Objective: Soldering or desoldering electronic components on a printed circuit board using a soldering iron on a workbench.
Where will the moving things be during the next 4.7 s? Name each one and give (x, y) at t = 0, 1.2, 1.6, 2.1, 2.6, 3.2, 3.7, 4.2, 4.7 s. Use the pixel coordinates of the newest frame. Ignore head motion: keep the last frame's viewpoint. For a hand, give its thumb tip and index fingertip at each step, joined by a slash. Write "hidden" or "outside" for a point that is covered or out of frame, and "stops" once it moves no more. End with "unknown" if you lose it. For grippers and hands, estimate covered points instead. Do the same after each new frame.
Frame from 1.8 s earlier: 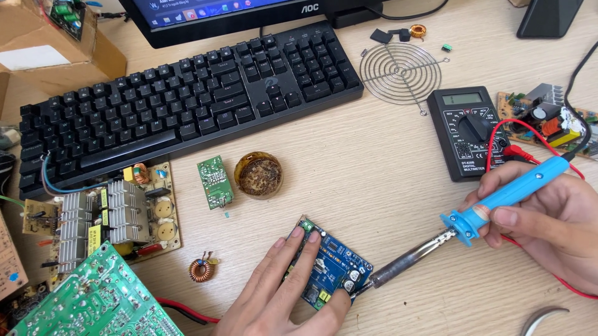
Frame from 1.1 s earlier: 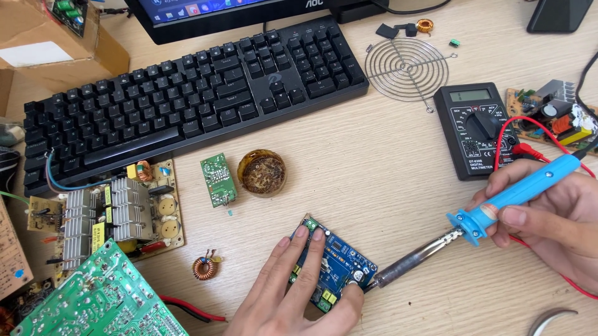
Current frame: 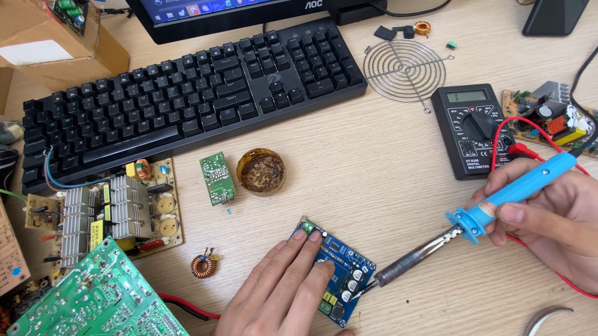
left hand: (360, 334)/(329, 264) (328, 301)/(330, 262) (327, 304)/(331, 261) (324, 303)/(332, 260) (322, 301)/(338, 268) (345, 280)/(360, 284) (335, 297)/(320, 240) (346, 293)/(361, 297) (344, 302)/(350, 300)

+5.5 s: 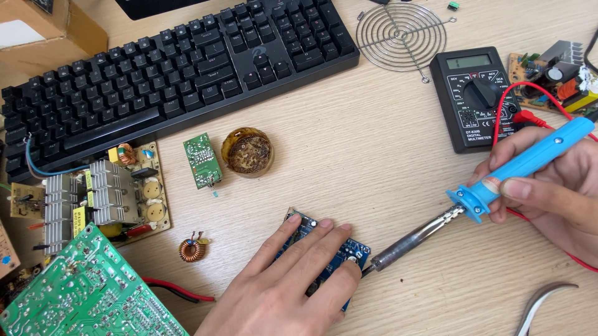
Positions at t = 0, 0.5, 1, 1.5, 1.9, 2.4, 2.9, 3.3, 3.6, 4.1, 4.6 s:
left hand: (333, 279)/(344, 273) (332, 279)/(345, 272) (333, 282)/(346, 273) (335, 279)/(346, 271) (335, 278)/(347, 272) (333, 278)/(343, 275) (335, 279)/(343, 276) (337, 276)/(343, 276) (333, 279)/(345, 275) (336, 285)/(351, 281) (343, 281)/(354, 281)

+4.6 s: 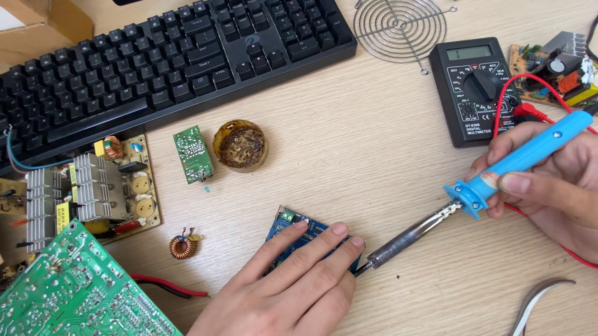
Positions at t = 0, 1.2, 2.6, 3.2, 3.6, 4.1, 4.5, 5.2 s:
blue-handled soldering iron: (469, 197) (466, 182) (504, 200) (506, 247) (500, 251) (491, 245) (487, 235) (482, 227)
blue circuit board: (311, 256) (283, 245) (342, 245) (369, 283) (371, 283) (370, 283) (368, 282) (371, 271)
left hand: (338, 277)/(349, 277) (300, 303)/(297, 278) (338, 269)/(337, 259) (353, 326)/(366, 293) (344, 322)/(364, 289) (347, 329)/(363, 290) (345, 323)/(362, 291) (355, 230)/(347, 209)
right hand: (507, 183)/(491, 161) (507, 174)/(493, 150) (550, 182)/(544, 156) (553, 244)/(544, 196) (547, 244)/(539, 199) (535, 223)/(527, 194) (528, 212)/(518, 188) (525, 207)/(509, 183)

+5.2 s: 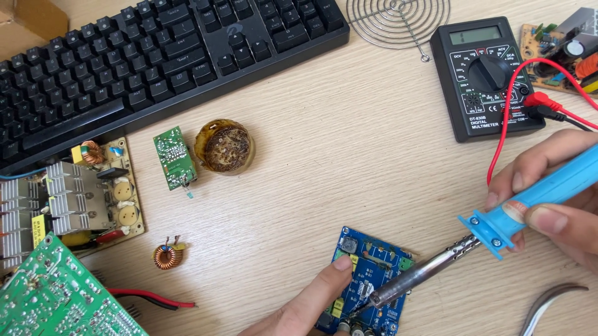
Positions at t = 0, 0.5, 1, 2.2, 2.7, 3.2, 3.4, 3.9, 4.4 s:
blue-handled soldering iron: (487, 231) (483, 236) (484, 240) (481, 239) (476, 239) (474, 235) (469, 232) (455, 228) (466, 226)
blue circuit board: (365, 283) (363, 284) (361, 285) (360, 289) (367, 293) (374, 298) (376, 300) (383, 305) (384, 299)
right hand: (535, 212)/(518, 183) (528, 217)/(518, 189) (525, 221)/(515, 194) (524, 219)/(513, 191) (517, 221)/(508, 197) (517, 219)/(505, 191) (504, 211)/(492, 189) (481, 205)/(468, 188) (496, 200)/(477, 181)

